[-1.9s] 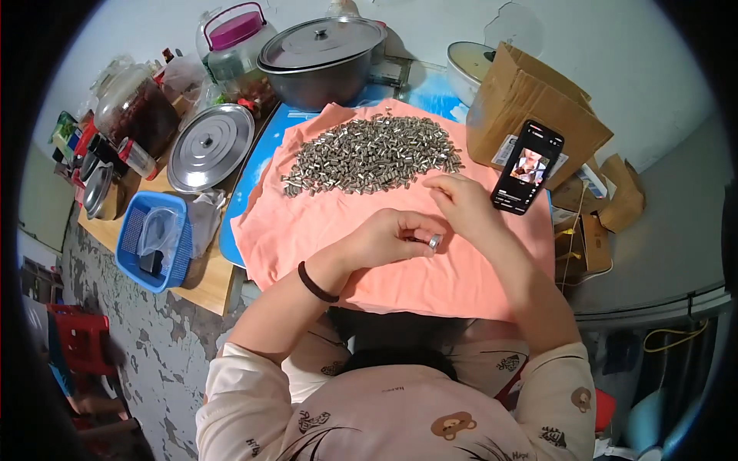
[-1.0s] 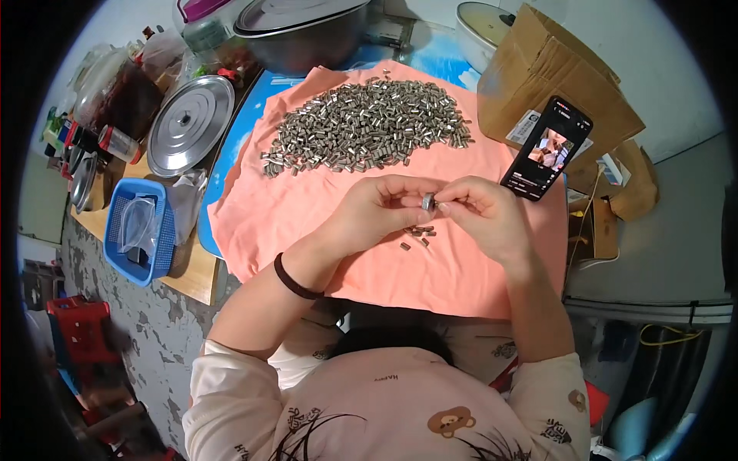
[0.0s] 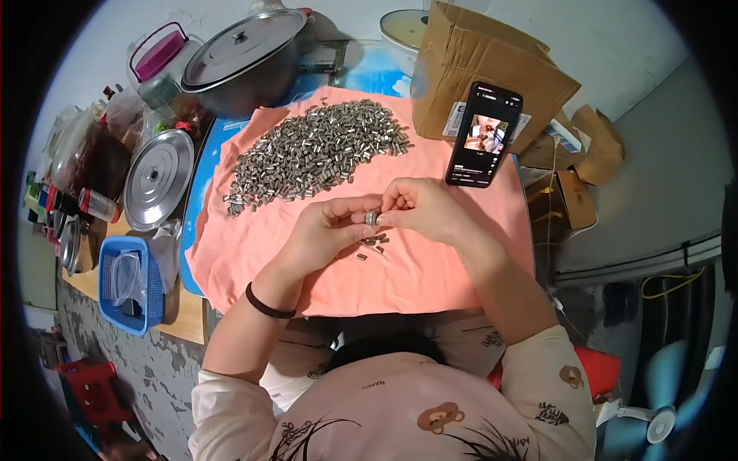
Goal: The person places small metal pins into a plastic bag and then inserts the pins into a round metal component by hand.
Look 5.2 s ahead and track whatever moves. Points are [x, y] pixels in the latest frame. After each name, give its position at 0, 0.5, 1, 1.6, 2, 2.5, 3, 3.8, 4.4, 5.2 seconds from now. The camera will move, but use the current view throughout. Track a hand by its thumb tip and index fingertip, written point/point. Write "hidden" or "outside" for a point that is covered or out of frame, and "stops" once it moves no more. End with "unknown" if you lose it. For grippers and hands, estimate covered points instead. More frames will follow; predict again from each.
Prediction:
round silver metal ring: [371, 217] [373, 217] [375, 219] [371, 211] [369, 208] [371, 210] [381, 223] [368, 204] [376, 213] [383, 229]
left hand: [371, 227]/[379, 202] [371, 227]/[378, 205] [372, 231]/[380, 208] [374, 223]/[381, 197] [372, 220]/[379, 196] [372, 223]/[379, 199] [379, 234]/[390, 210] [371, 215]/[376, 192] [375, 221]/[382, 199] [379, 242]/[391, 218]
right hand: [383, 219]/[386, 212] [364, 164]/[363, 163] [361, 177]/[361, 177] [389, 211]/[391, 208] [385, 213]/[387, 209] [387, 214]/[389, 213] [374, 163]/[373, 158] [383, 207]/[382, 202] [387, 209]/[390, 206] [372, 187]/[373, 180]

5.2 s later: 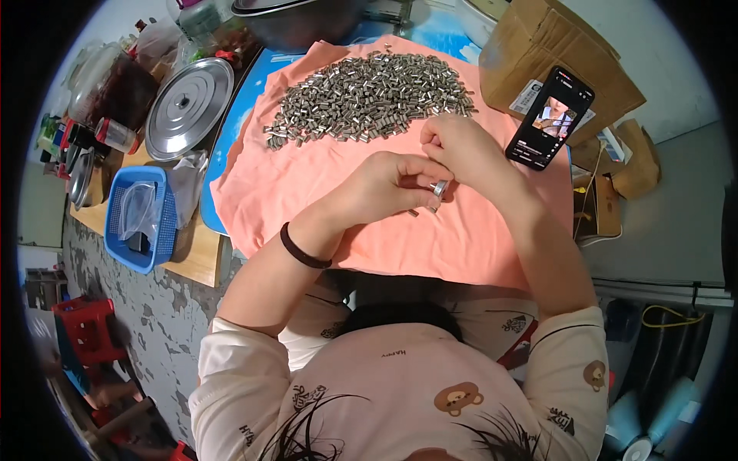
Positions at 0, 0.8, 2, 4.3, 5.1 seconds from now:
round silver metal ring: [439, 188] [428, 163] [434, 172] [429, 157] [431, 165]
left hand: [433, 201]/[449, 179] [428, 176]/[437, 153] [432, 184]/[441, 161] [429, 168]/[436, 150] [432, 176]/[441, 155]
right hand: [430, 144]/[432, 138] [444, 171]/[445, 164] [441, 134]/[442, 127] [443, 162]/[443, 161] [447, 171]/[447, 168]

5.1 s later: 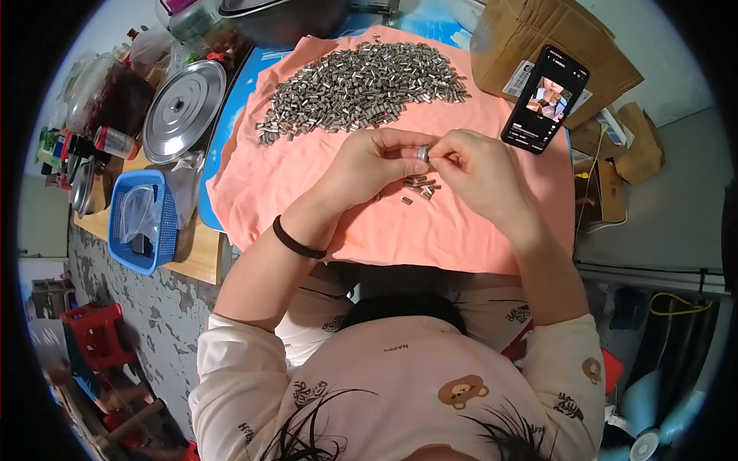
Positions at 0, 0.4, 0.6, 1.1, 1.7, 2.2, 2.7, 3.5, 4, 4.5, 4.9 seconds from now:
round silver metal ring: [423, 152] [425, 155] [432, 165] [431, 160] [422, 144] [424, 149] [434, 160] [418, 143] [428, 151] [422, 143] [419, 144]
left hand: [425, 163]/[433, 142] [426, 166]/[434, 144] [433, 177]/[442, 154] [429, 171]/[437, 146] [423, 153]/[428, 132] [427, 163]/[433, 142] [429, 174]/[438, 148] [420, 154]/[424, 134] [428, 162]/[435, 144] [424, 154]/[431, 137] [418, 156]/[426, 135]
right hand: [439, 158]/[440, 155] [437, 150]/[436, 143] [426, 109]/[426, 108] [427, 109]/[430, 105] [437, 150]/[437, 146] [439, 149]/[438, 146] [416, 103]/[416, 96] [433, 145]/[435, 146] [436, 109]/[435, 106] [442, 130]/[443, 127] [432, 152]/[434, 148]

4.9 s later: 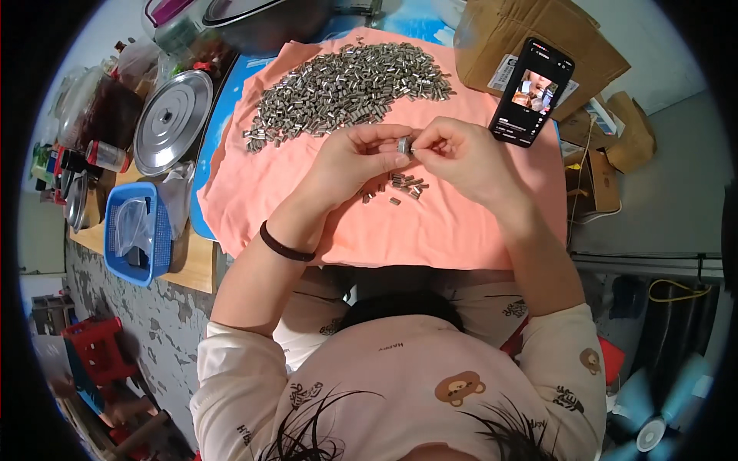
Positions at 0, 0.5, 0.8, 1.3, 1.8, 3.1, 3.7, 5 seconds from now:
round silver metal ring: [405, 144] [408, 151] [418, 163] [407, 146] [404, 142] [418, 160] [414, 153] [402, 135]
left hand: [404, 156]/[412, 134] [411, 159]/[417, 141] [415, 174]/[424, 150] [408, 161]/[415, 141] [405, 151]/[408, 131] [417, 174]/[427, 148] [414, 164]/[422, 143] [400, 147]/[408, 126]
right hand: [418, 151]/[420, 147] [423, 157]/[427, 153] [432, 121]/[432, 116] [427, 121]/[431, 119] [420, 151]/[419, 145] [422, 96]/[423, 94] [427, 115]/[429, 109] [424, 139]/[418, 134]

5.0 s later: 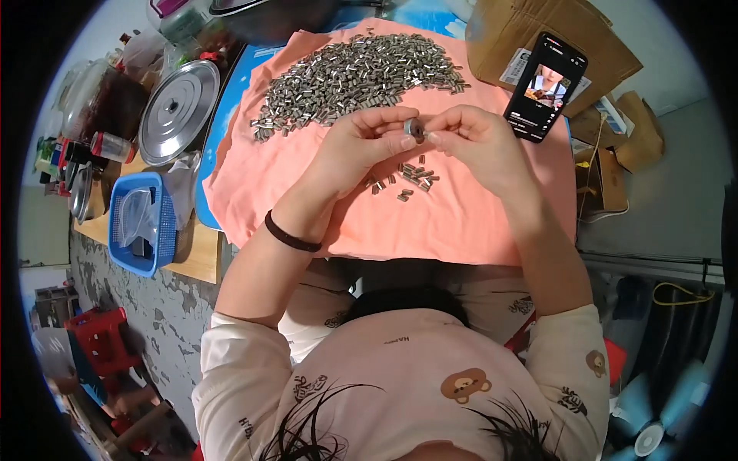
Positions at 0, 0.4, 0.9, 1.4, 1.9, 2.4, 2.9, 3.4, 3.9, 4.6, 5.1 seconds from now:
round silver metal ring: [411, 127] [412, 135] [411, 140] [427, 154] [425, 151] [411, 132] [407, 136] [426, 156] [425, 154] [410, 135] [415, 140]
left hand: [409, 138]/[417, 117] [411, 143]/[418, 123] [414, 152]/[421, 132] [426, 162]/[434, 140] [424, 162]/[431, 140] [411, 143]/[416, 118] [410, 148]/[416, 124] [423, 165]/[433, 143] [424, 165]/[434, 141] [409, 146]/[417, 121] [419, 151]/[426, 131]
right hand: [433, 131]/[427, 126] [427, 141]/[424, 136] [430, 146]/[430, 142] [432, 100]/[435, 101] [427, 94]/[427, 92] [426, 134]/[424, 132] [428, 140]/[430, 139] [438, 119]/[438, 115] [437, 104]/[438, 102] [426, 143]/[424, 139] [429, 141]/[429, 140]

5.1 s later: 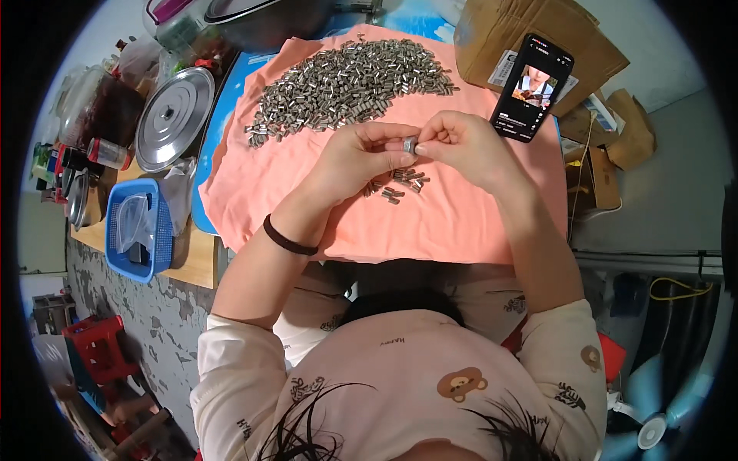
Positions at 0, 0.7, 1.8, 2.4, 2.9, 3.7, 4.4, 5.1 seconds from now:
round silver metal ring: [409, 144] [420, 156] [409, 145] [413, 145] [404, 137] [407, 141] [417, 154] [406, 135]
right hand: [423, 144]/[423, 143] [421, 104]/[422, 100] [423, 142]/[423, 139] [430, 105]/[430, 101] [418, 143]/[413, 139] [422, 144]/[419, 141] [438, 92]/[435, 86] [422, 140]/[422, 137]

